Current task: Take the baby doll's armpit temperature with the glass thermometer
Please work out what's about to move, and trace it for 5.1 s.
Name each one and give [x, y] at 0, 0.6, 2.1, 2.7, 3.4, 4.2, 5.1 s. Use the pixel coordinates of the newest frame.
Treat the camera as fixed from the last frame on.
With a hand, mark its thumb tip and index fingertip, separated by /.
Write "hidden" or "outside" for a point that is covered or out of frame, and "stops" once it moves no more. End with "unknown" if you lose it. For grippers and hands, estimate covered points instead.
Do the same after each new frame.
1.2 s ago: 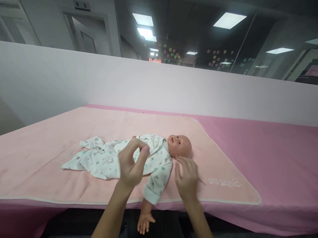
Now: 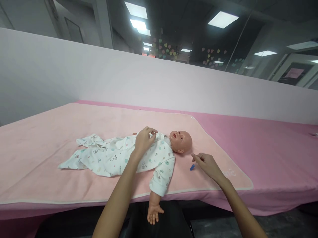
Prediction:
glass thermometer with blue end: [195, 164] [247, 89] hidden [217, 155] [182, 176] hidden [186, 165]
left hand: [156, 134]/[158, 134] [165, 139]/[164, 142] [165, 141]/[164, 143] [165, 141]/[165, 142] [161, 136]/[161, 135] [161, 143]/[163, 142] [160, 141]/[162, 141]
right hand: [194, 154]/[194, 163] [233, 86]/[220, 98] unknown

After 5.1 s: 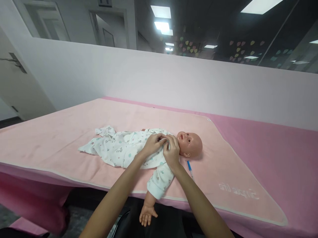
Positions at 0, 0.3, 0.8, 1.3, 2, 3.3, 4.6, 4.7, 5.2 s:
left hand: [166, 140]/[168, 140] [165, 138]/[167, 139] [151, 133]/[153, 135] [152, 146]/[153, 146] [153, 145]/[154, 146] [153, 144]/[154, 146] [141, 151]/[144, 150] stops
right hand: [169, 143]/[164, 136] [170, 141]/[165, 136] [171, 143]/[164, 138] [159, 147]/[156, 143] [158, 146]/[155, 144] [157, 145]/[156, 146] stops

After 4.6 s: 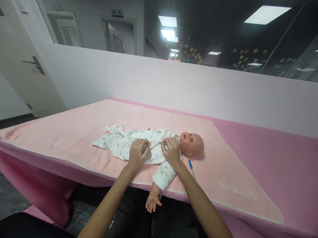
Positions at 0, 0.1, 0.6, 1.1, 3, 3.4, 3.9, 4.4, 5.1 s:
glass thermometer with blue end: [192, 170] [192, 170] [192, 170] [192, 170] [192, 170] [190, 171] [190, 164] [172, 131] hidden
white patterned baby onesie: [138, 146] [138, 146] [138, 146] [139, 146] [145, 148] [143, 148] stops
left hand: [147, 147]/[150, 146] [147, 147]/[149, 145] [148, 145]/[149, 147] [149, 146]/[150, 145] [165, 128]/[165, 132] [165, 125]/[165, 129] [166, 121]/[165, 123] [170, 120]/[171, 120] [173, 124]/[172, 126]
right hand: [163, 143]/[163, 144] [163, 143]/[162, 144] [163, 143]/[162, 145] [163, 143]/[163, 145] [197, 180]/[194, 179] [199, 182]/[196, 180] [202, 177]/[198, 175] [177, 131]/[177, 135] [173, 130]/[174, 130]

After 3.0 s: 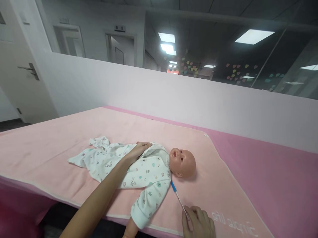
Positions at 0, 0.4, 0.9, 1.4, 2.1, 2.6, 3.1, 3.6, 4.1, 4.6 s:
glass thermometer with blue end: [179, 199] [179, 200] [176, 193] [159, 149] hidden hidden hidden hidden hidden hidden
left hand: [153, 144]/[154, 148] [154, 141]/[154, 145] [156, 135]/[155, 137] [160, 134]/[161, 135] [161, 140]/[161, 142] [157, 144]/[157, 144] [152, 144]/[148, 148] stops
right hand: [188, 210]/[184, 208] [190, 214]/[187, 209] [192, 210]/[188, 205] [167, 147]/[167, 152] [163, 145]/[164, 145] [167, 159]/[164, 160] [184, 147]/[181, 151] [192, 152]/[189, 152] [189, 149]/[183, 151] [195, 150]/[192, 149]

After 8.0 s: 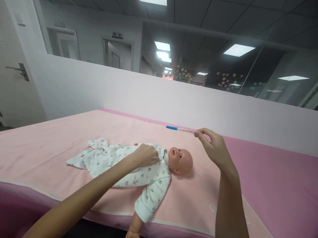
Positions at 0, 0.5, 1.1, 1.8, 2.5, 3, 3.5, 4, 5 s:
glass thermometer with blue end: [182, 130] [161, 132] [157, 136] [156, 140] [189, 192] stops
left hand: [160, 157]/[158, 158] [166, 157]/[164, 159] [164, 154]/[163, 157] [163, 153]/[163, 156] [161, 153]/[164, 155] [158, 148]/[161, 148] [161, 154]/[163, 155] [161, 154]/[163, 155] [160, 160]/[161, 157]
right hand: [197, 133]/[195, 138] [179, 138]/[175, 142] [177, 140]/[173, 143] [178, 144]/[175, 141] [200, 199]/[199, 198] [159, 159]/[155, 153] [163, 158]/[164, 153] [163, 159]/[161, 154] [161, 160]/[162, 153]

